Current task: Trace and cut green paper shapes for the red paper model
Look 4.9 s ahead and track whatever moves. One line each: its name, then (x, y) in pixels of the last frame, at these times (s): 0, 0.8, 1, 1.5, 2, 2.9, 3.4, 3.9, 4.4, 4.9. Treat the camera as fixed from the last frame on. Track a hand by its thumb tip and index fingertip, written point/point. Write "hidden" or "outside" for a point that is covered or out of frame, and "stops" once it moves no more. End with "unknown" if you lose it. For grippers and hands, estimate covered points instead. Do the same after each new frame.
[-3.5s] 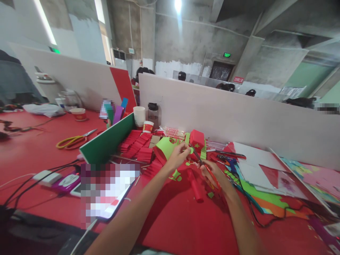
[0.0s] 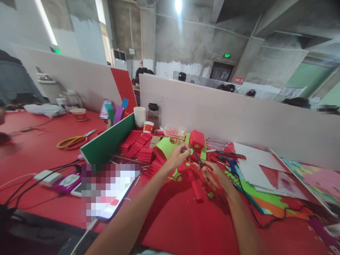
scissors with red and yellow handles: (205, 169) (205, 169) (205, 168) (208, 166) (216, 181) (221, 189) stops
small green paper circle: (191, 152) (191, 151) (191, 152) (192, 154) (192, 154) (202, 164) (207, 162) (204, 166) (198, 168) (198, 168)
red paper tube: (195, 186) (195, 186) (195, 186) (195, 186) (195, 186) (195, 186) (195, 188) (194, 169) stops
left hand: (192, 151)/(188, 153) (192, 151)/(188, 153) (192, 151)/(188, 154) (193, 153)/(189, 155) (193, 154)/(192, 154) (200, 169)/(199, 168) (195, 191)/(202, 192) (206, 176)/(205, 171) (202, 173)/(205, 169) (201, 172)/(205, 169)
right hand: (201, 167)/(199, 172) (201, 167)/(201, 173) (200, 168)/(202, 173) (201, 164)/(201, 167) (216, 187)/(211, 182) (204, 165)/(204, 164) (209, 163)/(207, 162) (206, 166)/(205, 164) (200, 167)/(200, 165) (198, 167)/(199, 166)

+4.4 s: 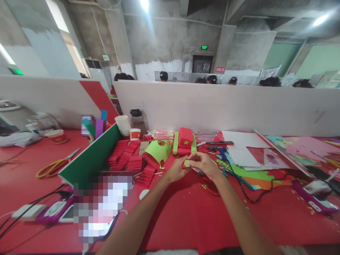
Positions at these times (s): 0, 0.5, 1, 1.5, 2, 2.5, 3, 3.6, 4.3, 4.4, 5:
red paper tube: (184, 165) (184, 165) (184, 164) (184, 165) (185, 165) (185, 165) (184, 165) (176, 162) (178, 158) stops
left hand: (192, 167)/(195, 163) (191, 167)/(195, 163) (191, 165)/(195, 161) (192, 166)/(196, 161) (193, 167)/(197, 159) (193, 168)/(197, 158) (193, 167)/(197, 160) (175, 146)/(179, 155) (178, 150)/(175, 153) stops

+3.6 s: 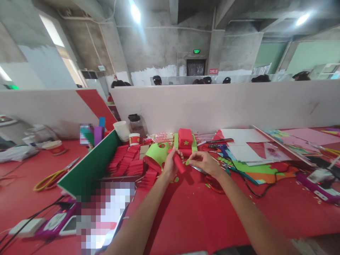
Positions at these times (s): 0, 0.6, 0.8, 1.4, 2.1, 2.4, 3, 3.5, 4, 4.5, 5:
small green paper circle: (188, 162) (185, 163) (186, 160) (186, 159) (187, 158) (187, 158) (188, 157) (190, 156) (185, 182) (188, 175) (193, 165)
red paper tube: (178, 162) (179, 158) (180, 158) (180, 158) (181, 157) (181, 157) (181, 157) (181, 152) (176, 154) (181, 170) (181, 170)
left hand: (176, 146)/(180, 155) (178, 150)/(176, 154) (178, 150)/(176, 154) (179, 151)/(177, 154) (179, 151)/(178, 154) (180, 151)/(179, 154) (181, 152)/(180, 154) (174, 146)/(172, 148) (177, 149)/(174, 149) (174, 158)/(174, 150) (167, 155)/(168, 146)
right hand: (188, 162)/(189, 162) (186, 163)/(187, 164) (187, 160)/(189, 161) (187, 159)/(189, 158) (187, 158)/(190, 156) (187, 158)/(190, 156) (188, 157)/(191, 156) (191, 156)/(193, 156) (186, 183)/(186, 182) (189, 175)/(188, 172) (195, 165)/(191, 164)

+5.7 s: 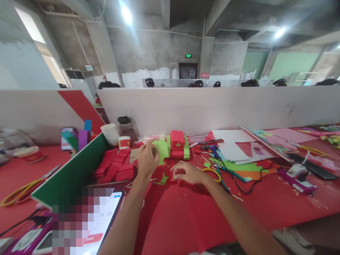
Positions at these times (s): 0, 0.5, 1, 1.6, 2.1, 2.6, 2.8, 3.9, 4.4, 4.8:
small green paper circle: (183, 166) (180, 166) (178, 169) (178, 160) hidden hidden hidden (185, 170) (186, 167) (183, 170)
red paper tube: (173, 174) (173, 174) (173, 174) (173, 174) (173, 174) (173, 174) (170, 172) (159, 163) (149, 171) (148, 172)
green paper sheet with cut-out holes: (158, 150) (167, 153) (165, 154) (169, 160) (171, 171) (182, 181) (187, 184) (181, 193) (182, 192) (178, 200)
left hand: (157, 150)/(156, 141) (166, 150)/(166, 142) (170, 152)/(161, 136) (173, 154)/(167, 138) (179, 164)/(180, 149) (169, 156)/(168, 148) (175, 168)/(175, 160) (163, 169)/(165, 154) (156, 155)/(159, 148) (162, 152)/(163, 154)
right hand: (174, 178)/(174, 180) (180, 165)/(181, 166) (176, 169)/(177, 169) (178, 161)/(179, 161) (187, 152)/(189, 150) unknown

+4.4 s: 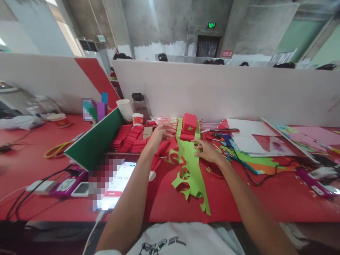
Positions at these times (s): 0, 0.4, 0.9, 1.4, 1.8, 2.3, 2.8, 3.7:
small green paper circle: (196, 151) (194, 153) (190, 152) (193, 150) (194, 149) (191, 150) (192, 149) (190, 155)
green paper sheet with cut-out holes: (191, 172) (187, 178) (187, 180) (195, 178) (196, 172) (193, 177) (191, 175) (188, 185)
left hand: (168, 134)/(172, 128) (175, 132)/(175, 135) (189, 152)/(190, 146) (188, 149)/(189, 147) (187, 147)/(189, 145) (187, 147)/(188, 145) (185, 145)/(185, 141) (184, 156)/(186, 161)
right hand: (195, 155)/(191, 143) (193, 160)/(189, 147) (190, 156)/(190, 149) (195, 152)/(191, 152) (195, 150)/(195, 151) (193, 151)/(192, 153) (192, 153)/(193, 144) (191, 159)/(187, 149)

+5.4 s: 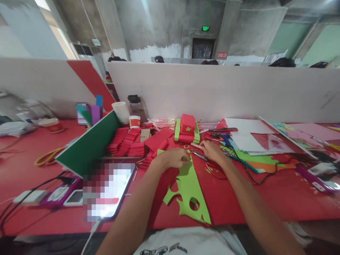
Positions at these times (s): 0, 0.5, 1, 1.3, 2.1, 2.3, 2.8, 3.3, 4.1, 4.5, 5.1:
right hand: (201, 148)/(200, 149) (193, 142)/(191, 148) (198, 146)/(197, 149) (199, 144)/(193, 138) (195, 149)/(195, 150) (196, 153)/(195, 150) (201, 147)/(194, 147) (195, 155)/(192, 156) (195, 159)/(193, 161) stops

